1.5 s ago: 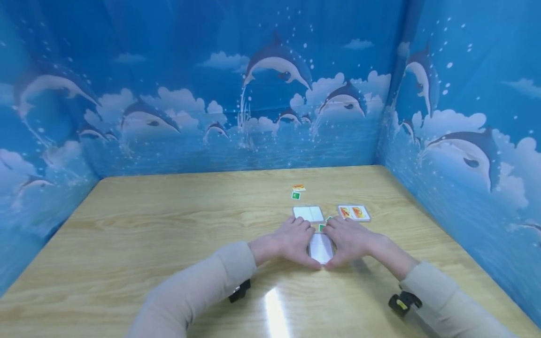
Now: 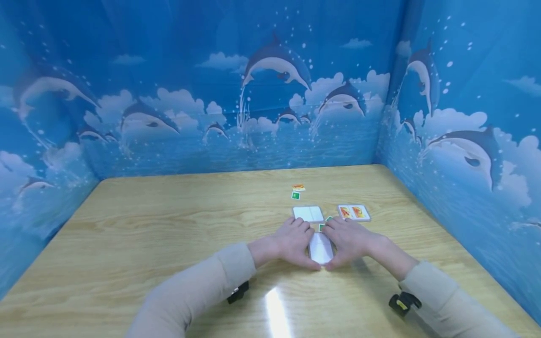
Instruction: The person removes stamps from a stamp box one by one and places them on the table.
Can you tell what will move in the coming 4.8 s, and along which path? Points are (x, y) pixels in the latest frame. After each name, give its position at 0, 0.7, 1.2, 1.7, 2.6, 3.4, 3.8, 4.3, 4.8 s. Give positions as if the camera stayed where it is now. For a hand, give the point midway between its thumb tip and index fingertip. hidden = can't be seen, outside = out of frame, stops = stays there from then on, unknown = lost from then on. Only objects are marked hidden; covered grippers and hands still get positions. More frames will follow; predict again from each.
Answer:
left hand: (316, 251) (316, 249) (319, 238) (324, 220) (343, 210) (350, 213) stops
right hand: (322, 250) (320, 250) (324, 238) (351, 219) (356, 205) (355, 210) (353, 213) stops

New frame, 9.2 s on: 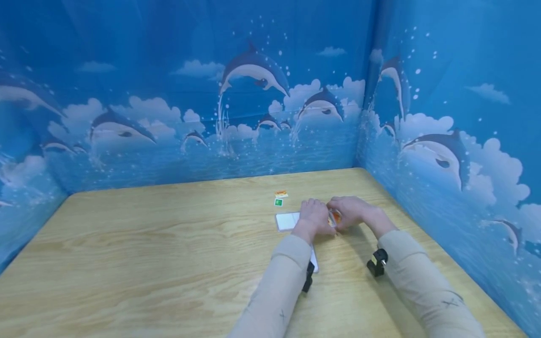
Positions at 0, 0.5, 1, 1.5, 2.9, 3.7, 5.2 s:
clear plastic box lid: (334, 218) (334, 218) (333, 218) (333, 219) (333, 217) (333, 217) (351, 216)
right hand: (331, 220) (331, 221) (329, 221) (329, 221) (329, 221) (328, 220) (347, 210)

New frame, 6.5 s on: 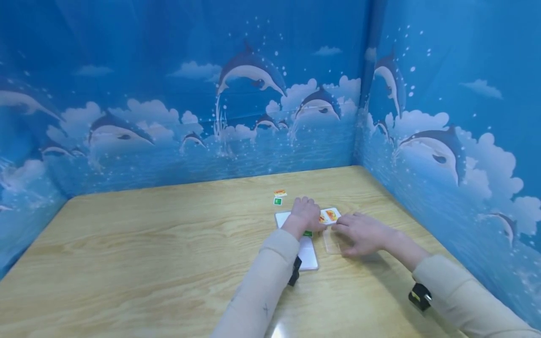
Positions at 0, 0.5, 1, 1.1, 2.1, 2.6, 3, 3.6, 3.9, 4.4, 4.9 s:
right hand: (337, 242) (334, 235) (343, 211) (343, 210) (332, 210) (331, 213) (331, 214) (333, 211) (335, 210) (339, 209) (343, 210)

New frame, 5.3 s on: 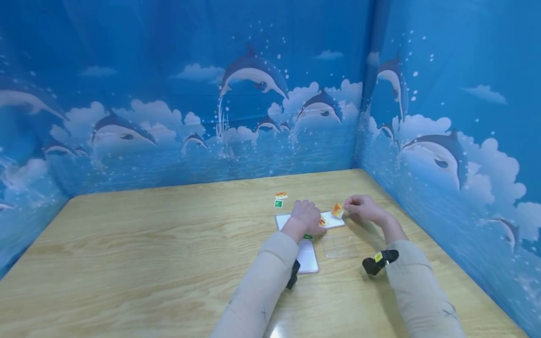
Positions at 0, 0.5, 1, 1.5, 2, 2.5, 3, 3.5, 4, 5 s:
orange and yellow stamp: (337, 211) (333, 195) (323, 198) (320, 202) stops
right hand: (345, 208) (339, 194) (329, 196) (326, 200) (328, 199) (332, 196) (330, 200) (325, 211) (322, 217) (322, 218)

